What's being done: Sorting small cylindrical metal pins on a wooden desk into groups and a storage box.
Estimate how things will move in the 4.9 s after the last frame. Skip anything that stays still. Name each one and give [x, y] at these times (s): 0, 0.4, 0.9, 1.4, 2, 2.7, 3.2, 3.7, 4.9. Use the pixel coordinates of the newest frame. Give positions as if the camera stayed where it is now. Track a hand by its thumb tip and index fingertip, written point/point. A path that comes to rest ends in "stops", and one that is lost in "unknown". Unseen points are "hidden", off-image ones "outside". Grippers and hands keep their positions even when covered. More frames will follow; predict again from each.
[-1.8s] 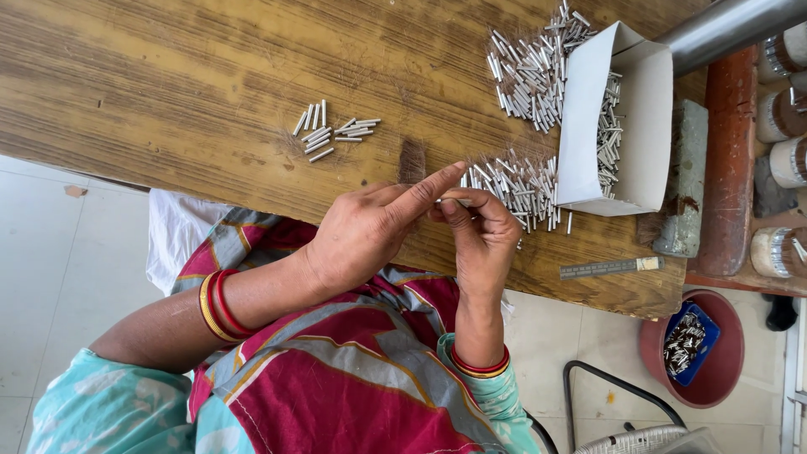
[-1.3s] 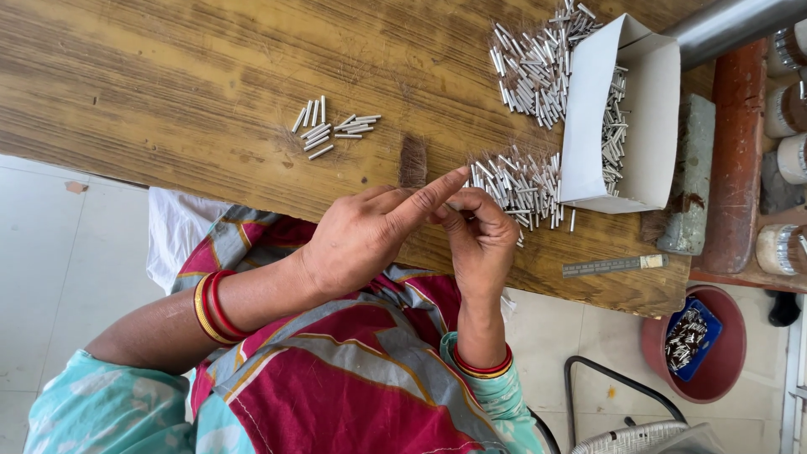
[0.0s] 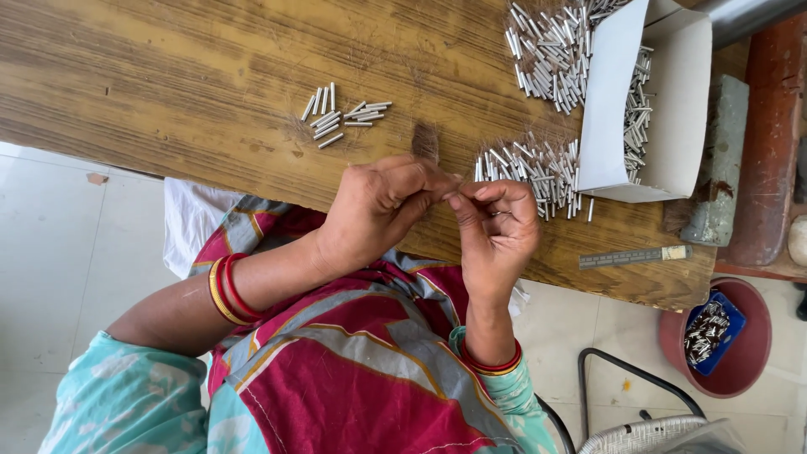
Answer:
small silver metal tube: [462, 193] [482, 190] hidden hidden hidden hidden hidden hidden hidden
flat bundle of brown bristles: [425, 146] [425, 146] [425, 146] [422, 165] [418, 148] stops
small tuft of brown bristles: hidden hidden hidden hidden hidden [426, 202] [435, 198] [444, 200] [451, 186]
left hand: [438, 194]/[448, 179] [419, 204]/[463, 150] [341, 253]/[367, 213] [371, 179]/[394, 119] [400, 223]/[412, 211] [415, 223]/[421, 202] [414, 200]/[421, 206] [426, 196]/[438, 204] [322, 116]/[316, 116]
right hand: [455, 198]/[481, 195] [479, 198]/[509, 196] [425, 209]/[432, 203] [531, 185]/[493, 121] [427, 219]/[431, 195] [427, 218]/[429, 200] [437, 212]/[445, 173] [443, 205]/[448, 187] [452, 188]/[453, 183]

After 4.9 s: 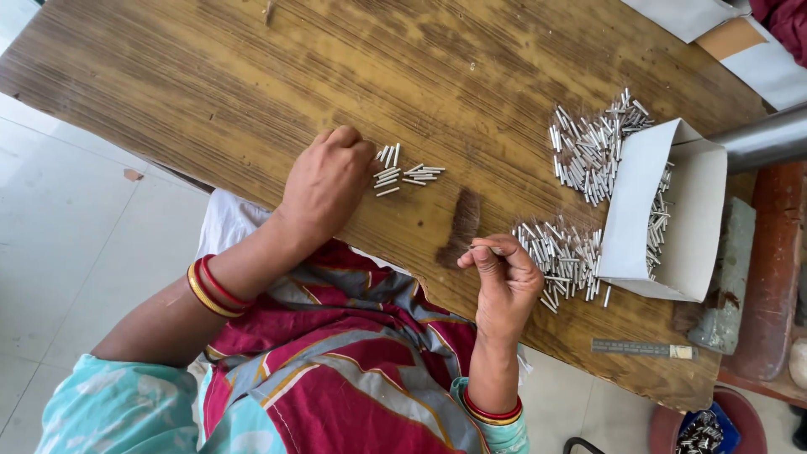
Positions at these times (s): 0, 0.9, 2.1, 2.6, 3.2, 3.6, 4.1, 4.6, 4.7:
small tuft of brown bristles: [478, 247] [499, 254] [494, 251] [497, 252] [475, 239] hidden hidden hidden hidden
left hand: [373, 166]/[368, 165] [466, 244]/[478, 250] [453, 257]/[498, 213] [450, 263]/[499, 216] [466, 247]/[488, 212] [454, 256]/[498, 225] [456, 270]/[476, 201] [437, 220]/[452, 173] [431, 219]/[453, 177]
right hand: [479, 249]/[479, 245] [489, 252]/[495, 247] [484, 249]/[486, 242] [478, 254]/[491, 236] [479, 252]/[486, 240] [480, 252]/[508, 247] [544, 258]/[563, 241] [561, 256]/[533, 192] [557, 255]/[526, 189]

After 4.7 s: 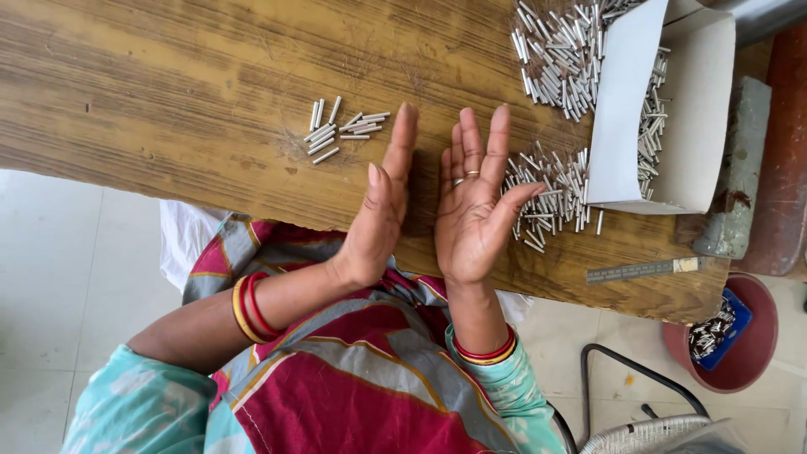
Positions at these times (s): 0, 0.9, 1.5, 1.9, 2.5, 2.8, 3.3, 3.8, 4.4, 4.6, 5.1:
small silver metal tube: [314, 116] [314, 116] [314, 116] [314, 116] [314, 116] [314, 116] [314, 116] [384, 152] [463, 193] [455, 187] [455, 186]
flat bundle of brown bristles: [421, 192] [428, 172] stops
small tuft of brown bristles: hidden hidden [440, 191] [441, 187] [454, 194] [454, 189] [448, 197] [470, 189] [483, 189] [473, 188] [482, 183]
left hand: [383, 175]/[410, 113] [417, 214]/[419, 200] [418, 219]/[435, 191] [425, 201]/[426, 190] [427, 197]/[440, 200] [429, 186]/[439, 192] [425, 193]/[434, 199] [316, 99]/[318, 90] [438, 185]/[453, 190] [436, 184]/[447, 189] [424, 200]/[463, 140]
right hand: [545, 190]/[505, 112] [437, 209]/[440, 185] [440, 205]/[441, 187] [438, 204]/[443, 177] [449, 201]/[453, 189] [459, 190]/[461, 183] [439, 200]/[445, 188] [458, 189]/[460, 184] [473, 189]/[479, 180] [461, 186]/[465, 181] [470, 183]/[468, 177]

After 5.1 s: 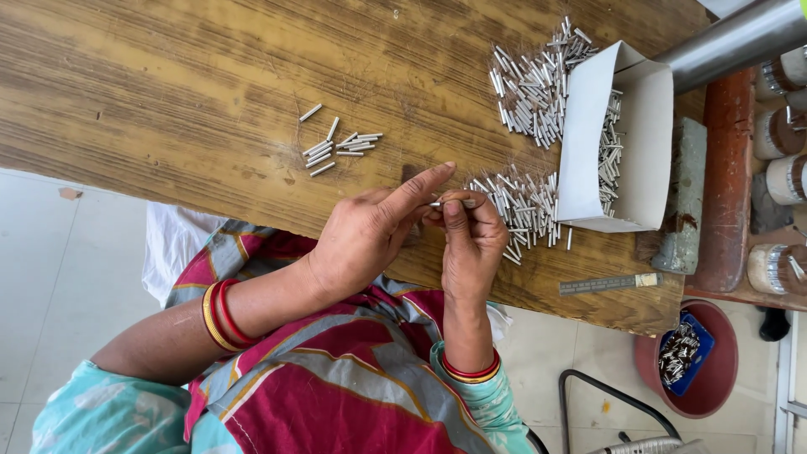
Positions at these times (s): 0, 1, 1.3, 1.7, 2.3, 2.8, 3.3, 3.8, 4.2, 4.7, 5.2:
flat bundle of brown bristles: [414, 179] [414, 179] [414, 179] [414, 179] [414, 179] [415, 190] [416, 199] [417, 208] [410, 219] stops
small tuft of brown bristles: [463, 203] [451, 206] [450, 199] [449, 191] [433, 207] hidden hidden hidden hidden hidden hidden
left hand: [411, 219]/[445, 165] [406, 226]/[448, 169] [422, 217]/[434, 155] [429, 206]/[429, 204] [415, 222]/[423, 183] [403, 223]/[448, 187] [406, 232]/[423, 172] [378, 186]/[397, 133] [402, 220]/[414, 209] [409, 225]/[414, 209] [416, 215]/[418, 196]
right hand: [452, 204]/[450, 199] [446, 208]/[446, 198] [445, 207]/[445, 193] [431, 209]/[462, 181] [449, 219]/[484, 191] [441, 222]/[477, 194] [483, 203]/[515, 178] [519, 213]/[488, 152] [424, 215]/[426, 190] [424, 218]/[424, 203] [422, 215]/[426, 199]

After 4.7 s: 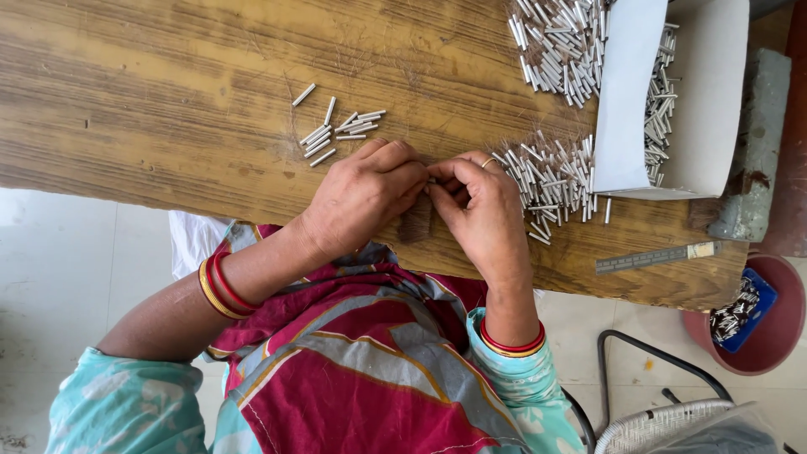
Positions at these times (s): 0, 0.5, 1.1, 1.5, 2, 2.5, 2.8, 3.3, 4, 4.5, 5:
small silver metal tube: [304, 95] [304, 95] [304, 95] [304, 95] [304, 95] [355, 125] [386, 144] [437, 174] [433, 180] [430, 179] [433, 185]
small tuft of brown bristles: [430, 180] [432, 175] [451, 178] [452, 170] [452, 177] [480, 172] [485, 167] [470, 165] [474, 165] [461, 166] [465, 168]
left hand: [416, 197]/[420, 179] [421, 186]/[422, 165] [425, 173]/[437, 185] [423, 166]/[436, 174] [424, 171]/[433, 178] [333, 76]/[331, 59] [351, 89]/[348, 77] [433, 165]/[443, 170] [423, 188]/[454, 123] [414, 191]/[451, 131] [415, 197]/[456, 133]
right hand: [433, 188]/[432, 172] [431, 185]/[434, 167] [440, 183]/[444, 171] [444, 174]/[444, 168] [439, 192]/[447, 161] [474, 176]/[472, 170] [475, 171]/[472, 165] [458, 167]/[462, 162] [465, 166]/[464, 160] [452, 169]/[453, 162] [461, 177]/[473, 146]

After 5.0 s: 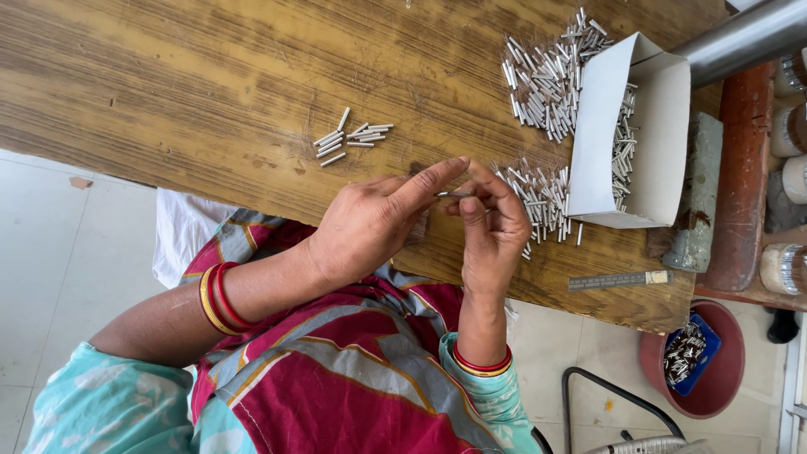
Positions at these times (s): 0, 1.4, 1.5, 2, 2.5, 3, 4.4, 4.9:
small tuft of brown bristles: [463, 192] [441, 181] [438, 183] hidden hidden hidden hidden hidden
left hand: [417, 215]/[459, 160] [404, 159]/[410, 97] [423, 196]/[438, 157] [422, 210]/[466, 162] [438, 221]/[435, 148] [417, 199]/[427, 176] [372, 149]/[385, 100] [380, 98]/[419, 95]
right hand: [458, 200]/[469, 174] [453, 198]/[462, 186] [450, 198]/[461, 186] [455, 200]/[476, 185] [521, 203]/[547, 176] [467, 196]/[468, 160] [407, 207]/[434, 157] [407, 210]/[430, 156]

